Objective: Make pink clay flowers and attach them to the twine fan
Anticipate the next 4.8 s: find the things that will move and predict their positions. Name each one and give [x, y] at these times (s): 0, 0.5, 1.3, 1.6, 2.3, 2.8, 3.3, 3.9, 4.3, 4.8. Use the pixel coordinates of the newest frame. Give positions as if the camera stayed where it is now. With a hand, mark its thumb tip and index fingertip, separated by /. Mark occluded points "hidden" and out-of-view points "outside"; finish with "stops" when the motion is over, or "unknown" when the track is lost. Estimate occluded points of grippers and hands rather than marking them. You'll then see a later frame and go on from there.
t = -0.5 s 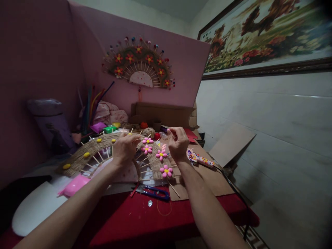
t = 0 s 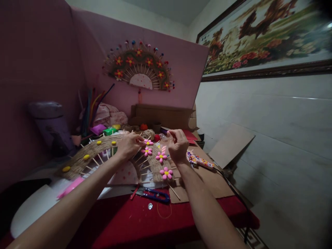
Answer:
small pink clay piece: [168, 133] [168, 133] [167, 133] [166, 133] [166, 135] [163, 135] [160, 137] [147, 145] stops
left hand: [145, 143]/[143, 142] [145, 142]/[144, 143] [140, 145]/[146, 146] [140, 139]/[140, 140] [131, 132]/[127, 141] [147, 143]/[146, 147] [143, 137]/[137, 148] [148, 143]/[147, 149] [148, 145]/[147, 150] [147, 142]/[146, 148]
right hand: [169, 133]/[168, 134] [170, 133]/[168, 134] [168, 133]/[167, 135] [167, 134]/[166, 135] [168, 135]/[167, 135] [163, 136]/[163, 135] [160, 138]/[160, 137] [147, 148]/[146, 145] stops

